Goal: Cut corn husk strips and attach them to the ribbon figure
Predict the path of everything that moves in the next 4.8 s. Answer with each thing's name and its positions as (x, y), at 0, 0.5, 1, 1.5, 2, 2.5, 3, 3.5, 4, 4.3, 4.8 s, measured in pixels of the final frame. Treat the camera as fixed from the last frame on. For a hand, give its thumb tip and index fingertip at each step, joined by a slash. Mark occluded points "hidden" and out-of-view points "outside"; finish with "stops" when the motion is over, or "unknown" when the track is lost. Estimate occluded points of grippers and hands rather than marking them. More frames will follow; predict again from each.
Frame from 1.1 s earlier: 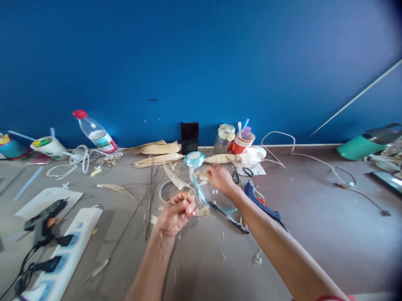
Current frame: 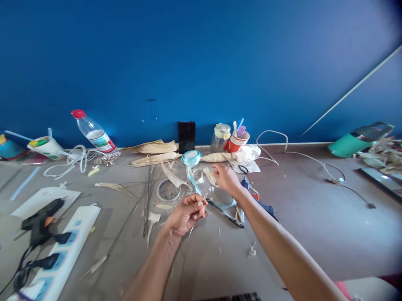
thin wire stem with corn husk tip: (203, 207) (201, 201) (175, 187) (159, 180) (163, 180) (167, 182) (168, 185) (172, 186) (189, 191) (201, 196) (204, 196)
left hand: (204, 203)/(204, 206) (202, 198)/(201, 201) (171, 188)/(171, 188) (163, 186)/(162, 185) (165, 187)/(165, 185) (168, 189)/(168, 188) (169, 188)/(168, 191) (171, 190)/(171, 189) (189, 194)/(189, 196) (203, 200)/(202, 203) (206, 200)/(203, 204)
right hand: (216, 172)/(211, 166) (210, 180)/(205, 179) (213, 182)/(206, 178) (206, 203)/(204, 207) (208, 193)/(206, 188) (205, 190)/(204, 191) (195, 213)/(195, 214) (193, 201)/(192, 203) (202, 183)/(203, 188) (205, 183)/(206, 186) (208, 182)/(209, 185)

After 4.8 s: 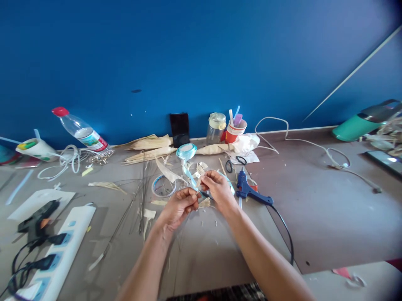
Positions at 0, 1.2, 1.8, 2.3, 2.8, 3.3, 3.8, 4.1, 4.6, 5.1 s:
black-handled scissors: (234, 162) (234, 162) (234, 162) (234, 162) (234, 162) (234, 162) (229, 162) (238, 157) (230, 175) (207, 195)
thin wire stem with corn husk tip: (197, 191) (190, 189) (180, 185) (178, 184) (158, 187) (174, 186) (174, 184) (174, 185) stops
left hand: (199, 196)/(196, 199) (192, 189)/(190, 193) (179, 181)/(177, 185) (177, 180)/(175, 185) (161, 180)/(158, 182) (175, 184)/(173, 189) (176, 185)/(174, 188) (176, 185)/(174, 189) (175, 183)/(173, 188) (179, 183)/(178, 186)
right hand: (201, 176)/(203, 179) (193, 193)/(191, 173) (212, 183)/(209, 174) (250, 202)/(246, 196) (225, 201)/(218, 198) (227, 158)/(233, 155) (227, 156)/(234, 156) (237, 150)/(238, 153) (234, 161)/(222, 165) (211, 183)/(201, 189)

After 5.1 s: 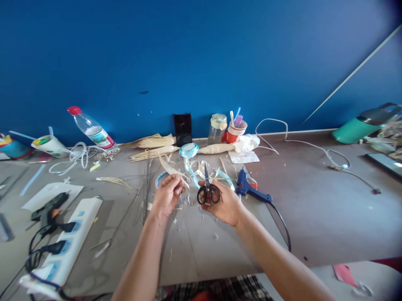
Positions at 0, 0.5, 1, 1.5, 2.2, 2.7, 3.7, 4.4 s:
black-handled scissors: (208, 187) (214, 180) (213, 185) (218, 188) (216, 187) (214, 197) (211, 199) (211, 199)
right hand: (212, 178)/(202, 183) (212, 190)/(210, 188) (216, 189)/(209, 182) (220, 187)/(210, 180) (220, 190)/(211, 183) (221, 205)/(211, 195) (218, 205)/(208, 199) (219, 204)/(211, 200)

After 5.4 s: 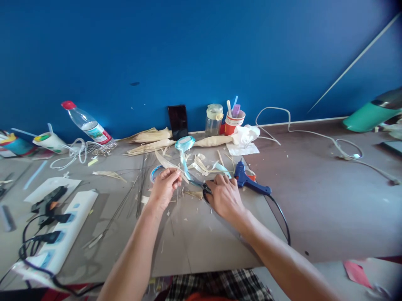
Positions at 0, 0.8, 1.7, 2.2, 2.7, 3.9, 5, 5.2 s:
black-handled scissors: (203, 186) (205, 186) (211, 192) stops
thin wire stem with corn husk tip: (181, 174) (187, 178) (201, 181) (203, 182) (203, 187) (202, 187) (204, 184) (204, 184)
left hand: (181, 171)/(180, 175) (185, 173)/(183, 177) (198, 180)/(197, 182) (202, 184)/(198, 188) (203, 192)/(199, 194) (205, 195)/(200, 196) (206, 190)/(200, 194) (207, 191)/(200, 195)
right hand: (207, 192)/(207, 188) (209, 192)/(198, 187) (211, 176)/(210, 181) (211, 177)/(210, 180) (209, 181)/(208, 183) (202, 185)/(202, 187) (207, 175)/(204, 179) (208, 176)/(205, 180)

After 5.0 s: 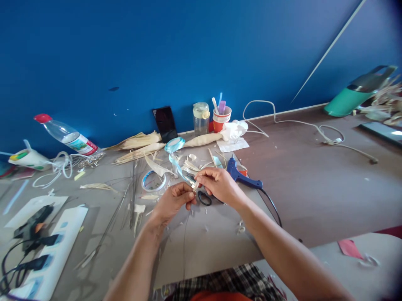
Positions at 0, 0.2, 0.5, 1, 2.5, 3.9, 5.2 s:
left hand: (198, 193)/(192, 198) (199, 194)/(193, 198) (200, 195)/(193, 199) (200, 197)/(194, 200) (196, 191)/(194, 194) (194, 190)/(190, 191) (197, 189)/(193, 187)

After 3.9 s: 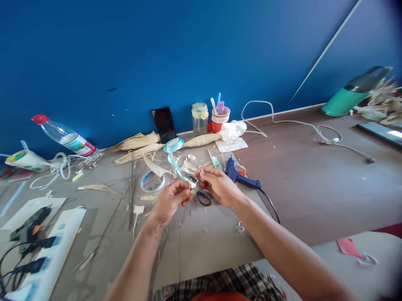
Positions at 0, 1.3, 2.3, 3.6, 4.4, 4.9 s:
left hand: (193, 190)/(189, 192) (196, 190)/(192, 188) (188, 183)/(190, 197) (189, 184)/(189, 188) (190, 186)/(190, 190) (192, 188)/(192, 193)
right hand: (197, 174)/(196, 178) (193, 176)/(196, 181) (189, 179)/(193, 184) (203, 171)/(198, 174) (196, 175)/(192, 177) (197, 176)/(191, 177)

